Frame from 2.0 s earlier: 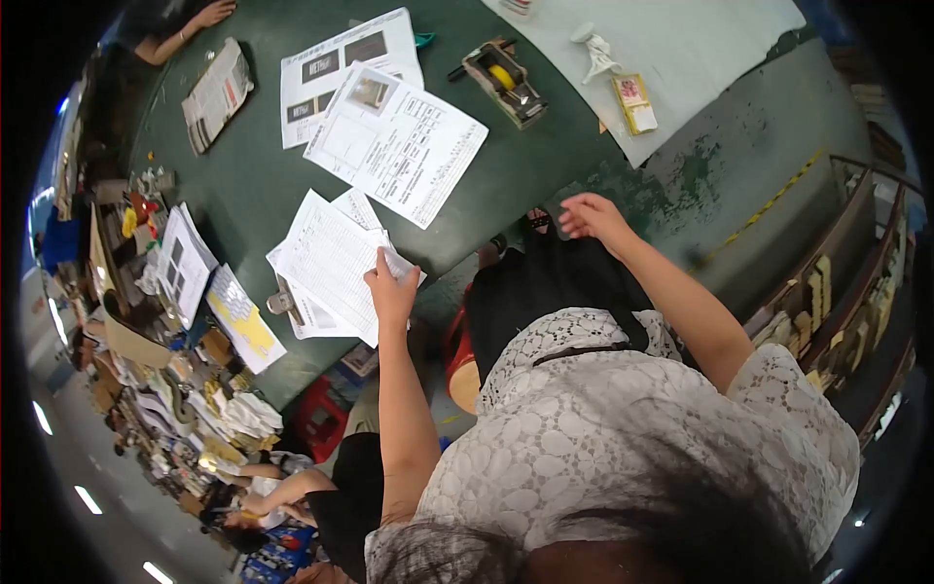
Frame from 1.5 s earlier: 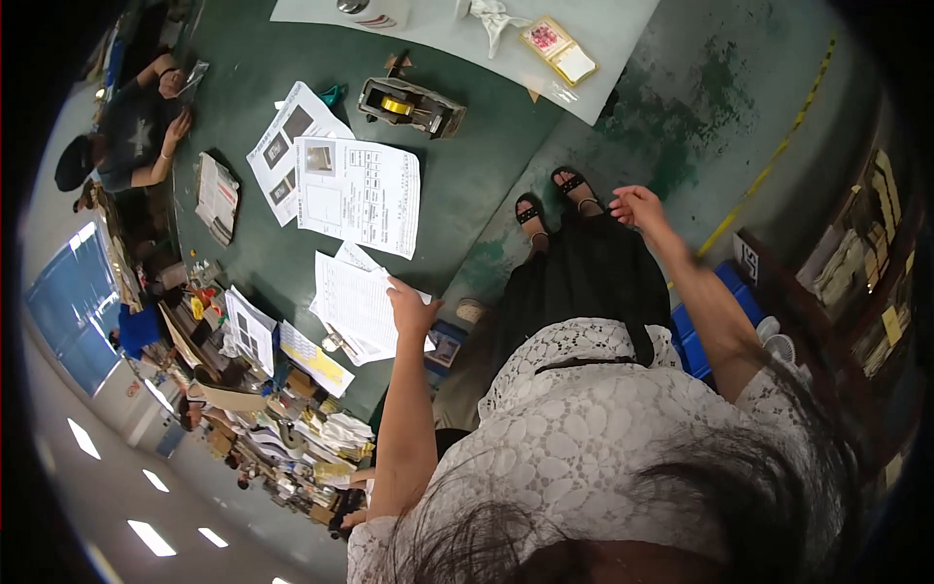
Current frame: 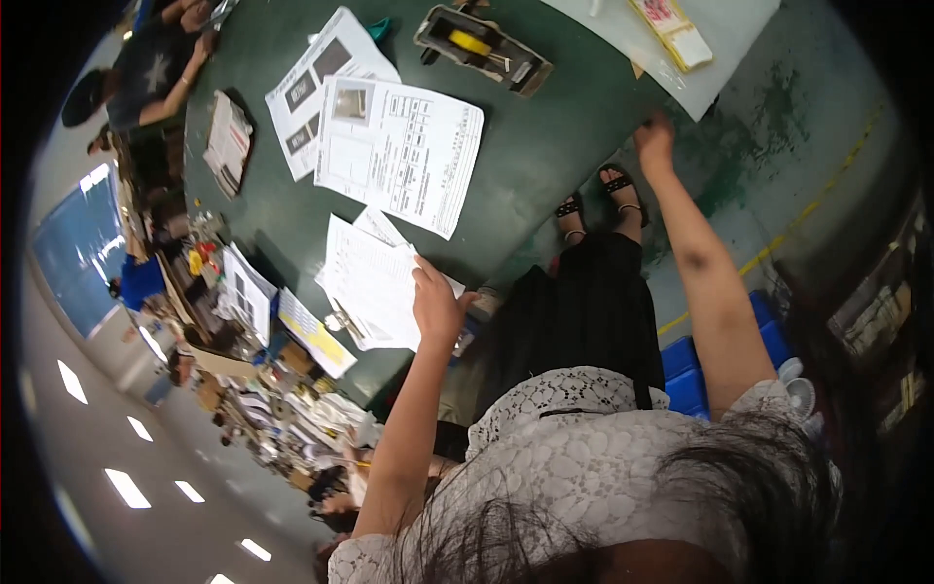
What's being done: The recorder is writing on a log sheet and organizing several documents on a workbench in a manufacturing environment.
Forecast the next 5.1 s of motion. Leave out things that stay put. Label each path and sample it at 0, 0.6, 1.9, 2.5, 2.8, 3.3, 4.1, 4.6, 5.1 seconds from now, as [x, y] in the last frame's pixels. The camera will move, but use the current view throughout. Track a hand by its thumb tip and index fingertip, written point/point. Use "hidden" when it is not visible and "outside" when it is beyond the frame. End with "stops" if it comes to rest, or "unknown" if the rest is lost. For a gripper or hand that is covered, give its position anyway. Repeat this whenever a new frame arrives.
white gridded log sheet: [375, 285] [373, 287] [416, 238] [451, 228] [463, 213] stops
pen wrapped with tape: hidden [634, 213] [619, 219] [494, 190] [438, 181] [453, 145] stops
left hand: [472, 297]/[417, 257] [477, 294]/[425, 266] [497, 261]/[478, 229] [455, 254]/[418, 243] [477, 228]/[440, 212] [467, 241]/[446, 217] unknown
right hand: [633, 117]/[639, 105] [634, 164]/[625, 141] [572, 184]/[613, 228] [471, 185]/[468, 192] [407, 198]/[412, 192] [420, 156]/[429, 157] stops

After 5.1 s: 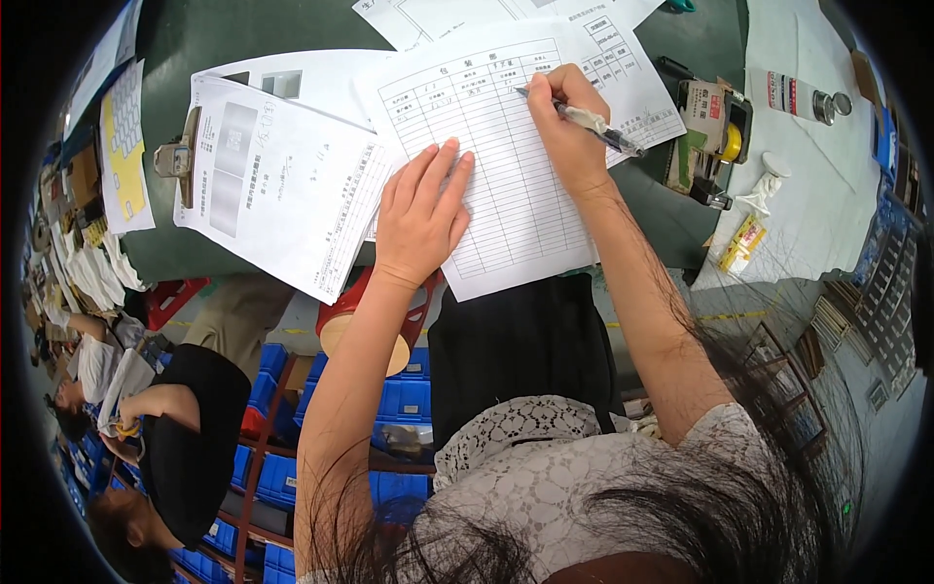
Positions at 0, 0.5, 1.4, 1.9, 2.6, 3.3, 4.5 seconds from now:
pen wrapped with tape: [581, 120] [607, 116] [609, 113] [610, 114] [485, 134] [478, 129] [487, 127]
right hand: [532, 82]/[538, 95] [559, 75]/[567, 89] [565, 75]/[566, 92] [566, 74]/[573, 91] [424, 101]/[440, 117] [425, 105]/[440, 120] [432, 104]/[450, 121]

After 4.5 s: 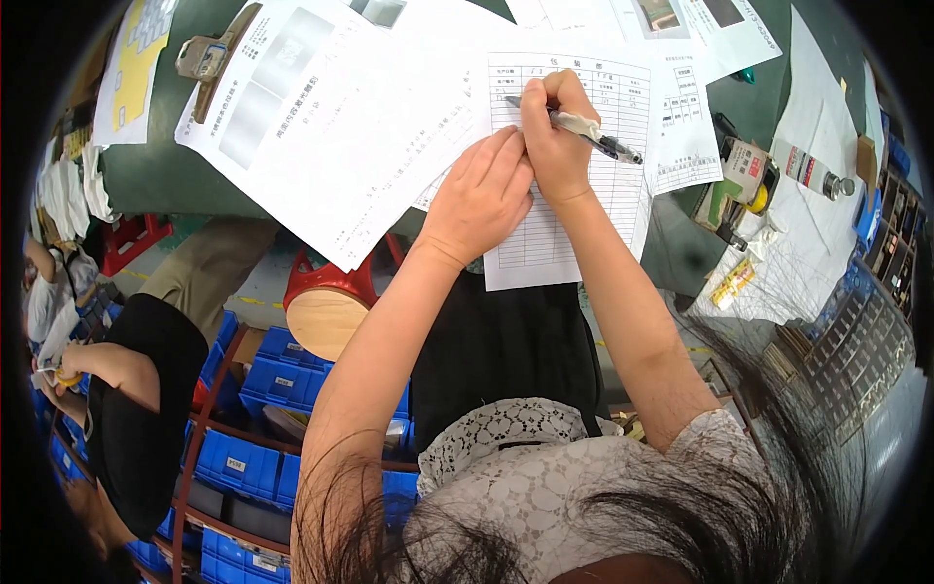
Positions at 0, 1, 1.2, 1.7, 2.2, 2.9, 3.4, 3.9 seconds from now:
pen wrapped with tape: [574, 127] [596, 131] [594, 130] [589, 141] [587, 141] [593, 137] stops
right hand: [527, 87]/[538, 109] [554, 88]/[561, 106] [551, 90]/[560, 110] [552, 95]/[563, 115] [552, 95]/[563, 116] [560, 92]/[565, 111] stops

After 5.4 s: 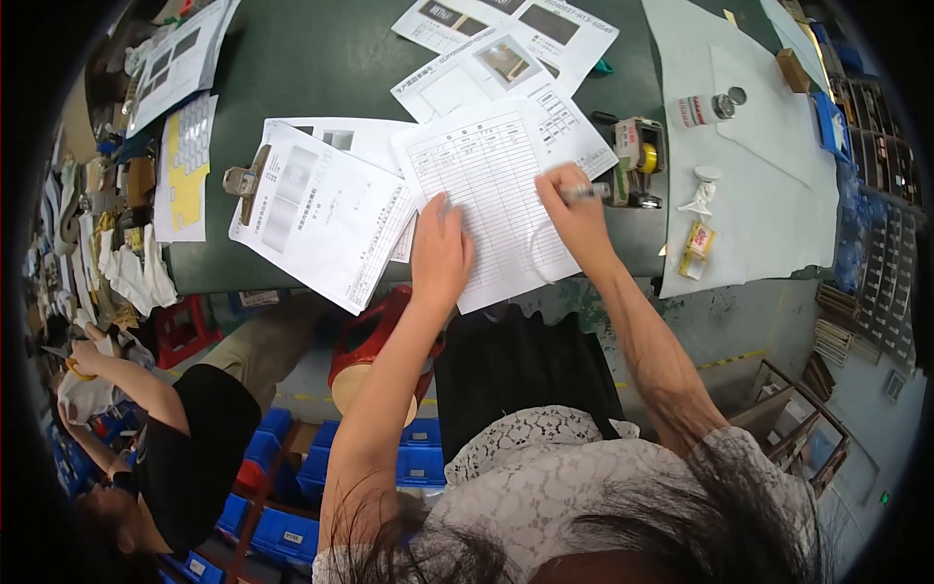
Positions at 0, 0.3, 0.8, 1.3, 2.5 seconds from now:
pen wrapped with tape: [581, 193] [572, 330] [608, 312] [535, 171] [521, 174]
left hand: [466, 232]/[458, 207] [570, 347]/[577, 333] [555, 313]/[551, 294] [459, 222]/[471, 189] unknown
right hand: [541, 180]/[550, 190] [566, 328]/[574, 325] [592, 298]/[592, 300] [496, 152]/[497, 158] [486, 153]/[498, 162]

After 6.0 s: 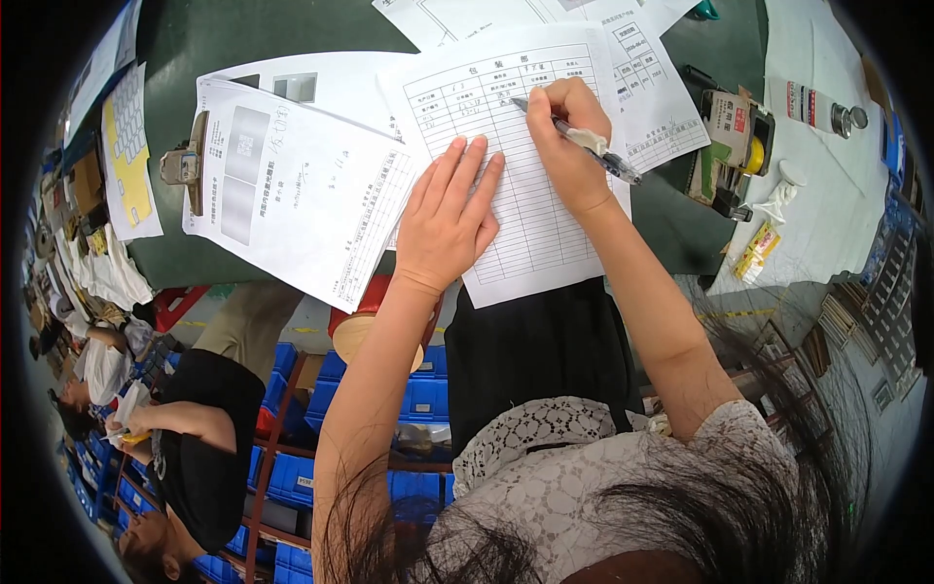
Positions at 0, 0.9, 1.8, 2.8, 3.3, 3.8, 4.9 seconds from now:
white gridded log sheet: [515, 166] [515, 166] [479, 134] [403, 180] [167, 143] [148, 164] [128, 179]
pen wrapped with tape: [576, 139] [567, 338] [649, 234] hidden hidden hidden hidden
clipboard with papers: [298, 188] [298, 188] [298, 188] [298, 188] [298, 188] [298, 188] [317, 154]
right hand: [532, 95]/[540, 109] [551, 330]/[555, 317] [651, 227]/[656, 217] [638, 179]/[642, 161] [651, 227]/[655, 213] [521, 310]/[528, 311] [448, 164]/[449, 146]

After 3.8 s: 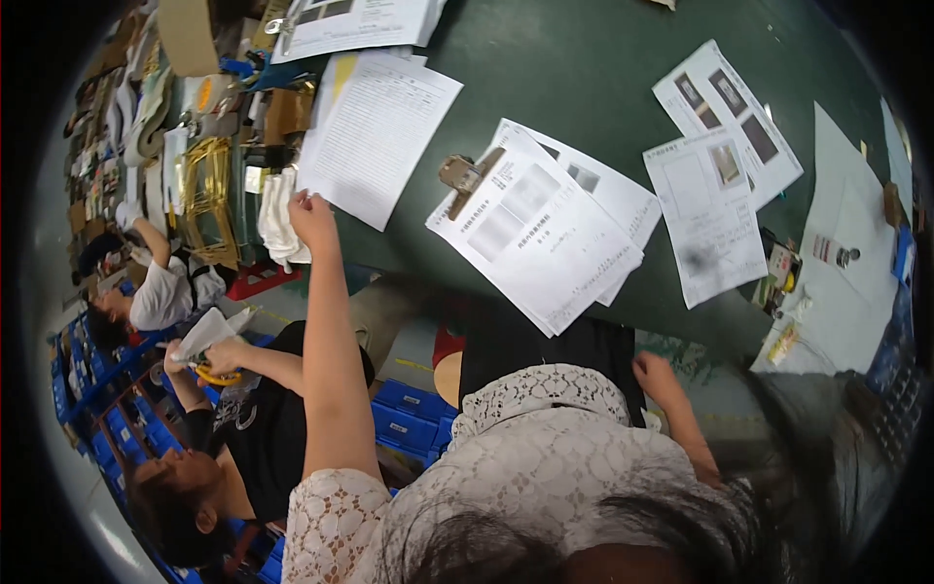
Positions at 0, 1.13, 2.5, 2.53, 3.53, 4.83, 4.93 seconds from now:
clipboard with papers: [537, 231] [545, 215] [554, 202] [553, 201] [551, 205] stops
left hand: [326, 191]/[317, 189] [577, 309]/[569, 262] [578, 278]/[579, 258] [578, 279]/[579, 259] [588, 280]/[580, 263] [584, 284]/[577, 270] [583, 284]/[577, 270]
right hand: [637, 364]/[639, 366] [627, 256]/[625, 244] [651, 237]/[648, 224] [651, 237]/[648, 224] [649, 240]/[646, 228] stops

